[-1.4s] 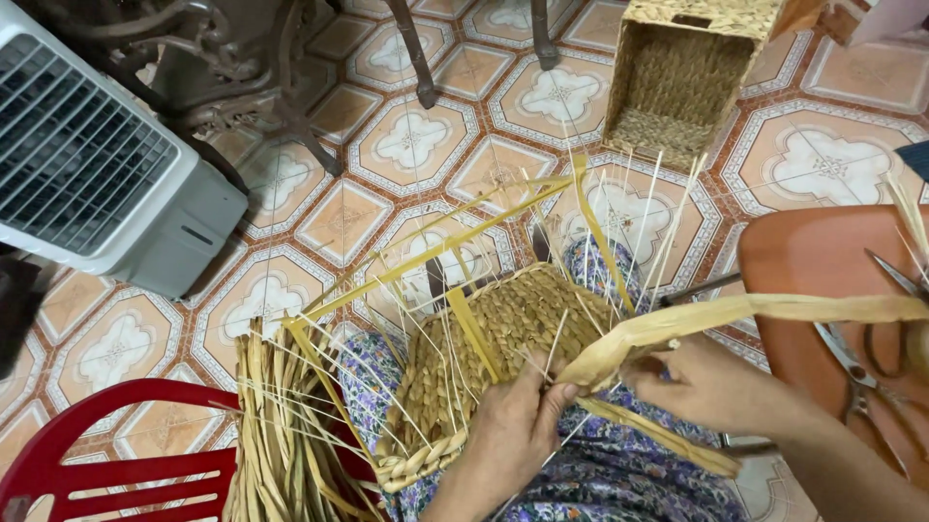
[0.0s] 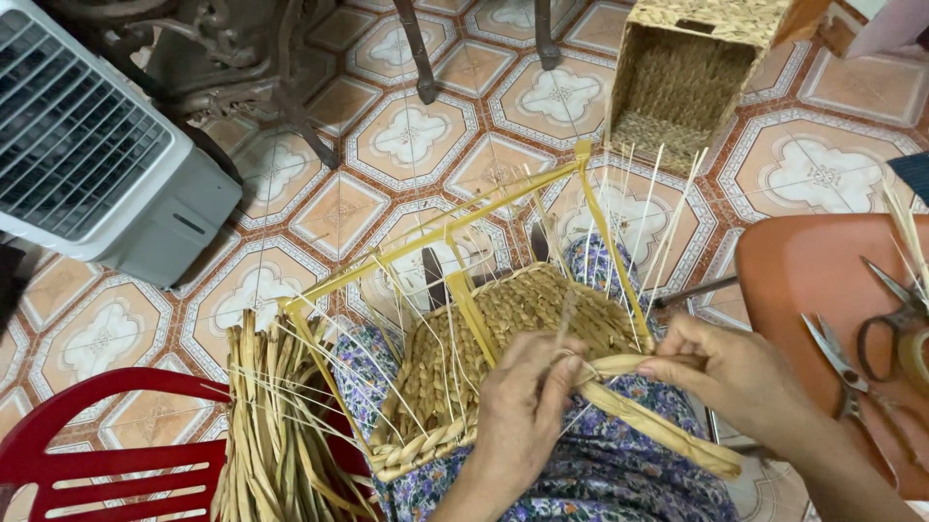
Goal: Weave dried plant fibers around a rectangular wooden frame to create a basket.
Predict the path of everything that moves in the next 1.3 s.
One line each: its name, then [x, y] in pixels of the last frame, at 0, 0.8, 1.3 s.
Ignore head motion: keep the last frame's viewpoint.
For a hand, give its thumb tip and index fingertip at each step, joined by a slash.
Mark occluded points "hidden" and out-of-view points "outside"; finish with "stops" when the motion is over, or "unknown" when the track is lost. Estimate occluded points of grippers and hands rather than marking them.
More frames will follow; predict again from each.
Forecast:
dried plant fiber strand: [660, 428] [661, 335] [620, 334]
dried plant fiber strand: [631, 365] [668, 380] [641, 436]
left hand: [572, 360]/[571, 355] [610, 368]/[607, 366] [594, 362]/[594, 360]
right hand: [640, 368]/[666, 372] [697, 340]/[678, 310] [616, 393]/[594, 394]

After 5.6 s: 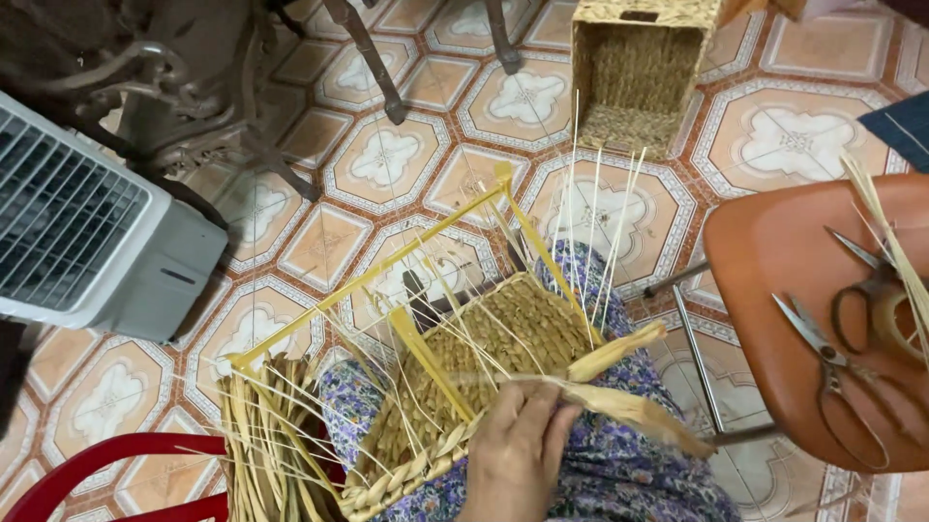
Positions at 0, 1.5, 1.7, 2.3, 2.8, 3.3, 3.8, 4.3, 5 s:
partly woven basket on rectangular frame: [443, 362] [443, 361] [453, 364] [454, 349] [461, 354] [455, 367] [445, 369] [447, 364] [454, 364]
dried plant fiber strand: [639, 410] [682, 344] [732, 286] [693, 349] [696, 338] [735, 283] [746, 301] [711, 311] [713, 303]
dried plant fiber strand: [617, 349] [596, 397] [627, 367] [719, 278] [651, 382] [641, 393] [635, 397] [646, 396] [634, 391]
left hand: [572, 413]/[560, 387] [564, 378]/[564, 367] [597, 395]/[586, 378] [592, 373]/[587, 378] [595, 367]/[585, 363] [590, 371]/[587, 358] [577, 363]/[591, 367] [611, 386]/[585, 361] [587, 356]/[593, 349]
right hand: [788, 408]/[763, 383] [642, 411]/[627, 390] [640, 393]/[605, 367] [613, 327]/[609, 270] [682, 299]/[673, 293] [621, 339]/[612, 339] [643, 354]/[643, 349] [669, 371]/[663, 350] [671, 408]/[671, 389]

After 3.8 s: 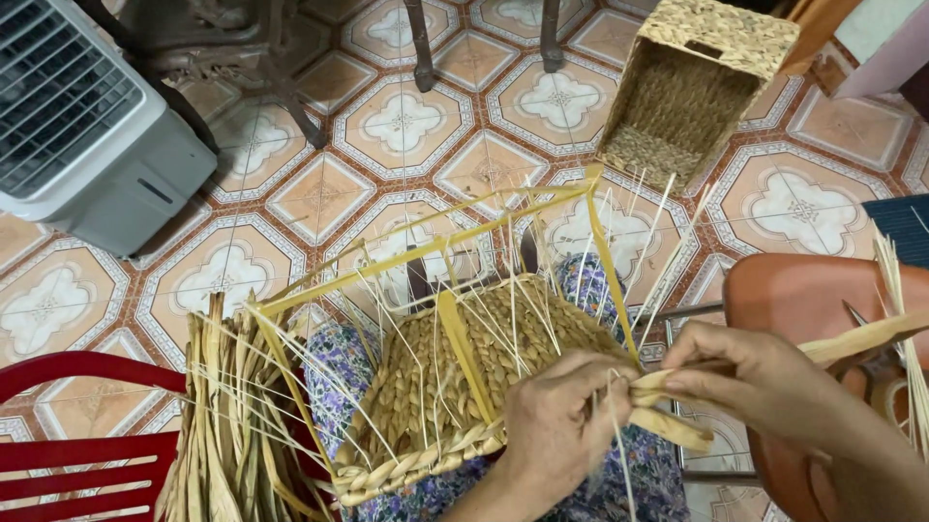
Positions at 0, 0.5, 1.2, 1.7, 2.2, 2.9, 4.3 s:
dried plant fiber strand: [806, 354] [766, 356] [777, 349] [713, 342] [746, 262] [556, 257] [831, 299]
dried plant fiber strand: [671, 428] [686, 431] [654, 418] [789, 385] [819, 406] [682, 415] [710, 459]
left hand: [614, 380]/[624, 386] [649, 412]/[623, 379] [623, 374]/[630, 368] [637, 368]/[620, 380] [624, 358]/[614, 364] [650, 416]/[624, 376] [669, 362]/[673, 343]
right hand: [668, 382]/[667, 376] [694, 405]/[689, 382] [678, 439]/[683, 421] [708, 390]/[692, 368] [636, 323]/[636, 301] [680, 339]/[670, 335] outside

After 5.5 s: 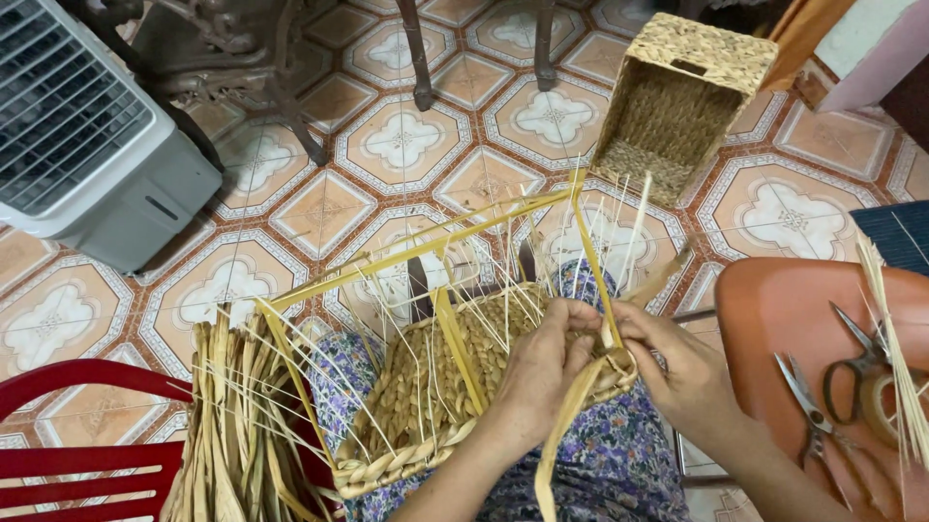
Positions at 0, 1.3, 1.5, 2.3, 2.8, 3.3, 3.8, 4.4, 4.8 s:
dried plant fiber strand: [563, 421] [545, 418] [550, 416] [527, 411] [537, 393] [642, 450] [426, 333] [397, 375] [342, 353]
dried plant fiber strand: [650, 287] [548, 457] [551, 459] [528, 472] [550, 473] [620, 486] [602, 452] [523, 424] [475, 407]
right hand: [625, 349]/[620, 306] [618, 359]/[609, 336] [652, 372]/[628, 322] [608, 364]/[596, 350] [615, 361]/[601, 348] [604, 348]/[595, 338] [609, 363]/[600, 358] [642, 359]/[623, 340] [588, 377]/[582, 362]

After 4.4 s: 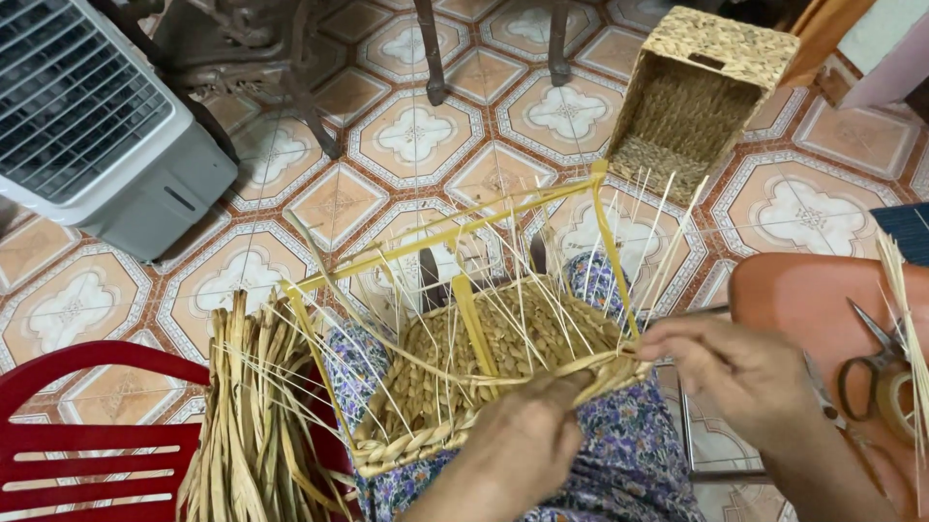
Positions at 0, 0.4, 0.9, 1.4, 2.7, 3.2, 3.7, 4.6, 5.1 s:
dried plant fiber strand: [414, 362] [360, 340] [389, 353] [383, 369] [433, 451] [431, 450] [567, 395] [588, 461] [571, 458]
dried plant fiber strand: [538, 414] [490, 396] [607, 363] [645, 388] [566, 435] [506, 439] [412, 347] [392, 266] [449, 439]
left hand: [565, 424]/[580, 386] [528, 360]/[551, 366] [602, 326]/[605, 347] [550, 387]/[516, 324] unknown
right hand: [660, 352]/[641, 333] [603, 369]/[598, 354] [633, 358]/[619, 346] [595, 390]/[578, 348] [629, 342]/[609, 321] [586, 382]/[579, 366] [595, 364]/[596, 352] [592, 388]/[580, 377] [574, 361]/[581, 338]

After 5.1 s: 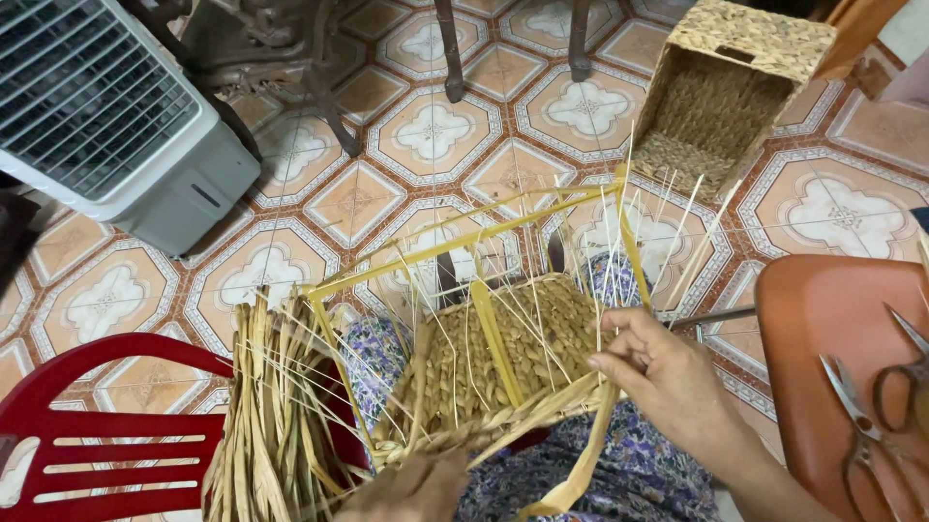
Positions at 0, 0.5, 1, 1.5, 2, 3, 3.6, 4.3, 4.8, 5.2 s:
dried plant fiber strand: [588, 457] [580, 455] [591, 464] [597, 459] [596, 460] [606, 462] [604, 455] [604, 455] [604, 455] [502, 440]
dried plant fiber strand: [464, 435] [480, 438] [583, 389] [591, 387] [572, 399] [584, 386] [586, 383] [586, 379] hidden hidden
left hand: [437, 486]/[437, 470] [572, 455]/[571, 410] [569, 355]/[557, 351] [580, 358]/[570, 364] [544, 325]/[526, 291] [556, 400]/[546, 397] [557, 397]/[550, 387] [559, 353]/[551, 358] [544, 353]/[535, 361] [629, 467]/[597, 403]
right hand: [591, 358]/[599, 335] [595, 359]/[600, 339] [617, 363]/[612, 357] [616, 360]/[611, 356] [614, 360]/[611, 358] [642, 367]/[631, 369] [667, 348]/[657, 357] [601, 314]/[597, 319] [586, 301]/[583, 313] [593, 333]/[587, 320]

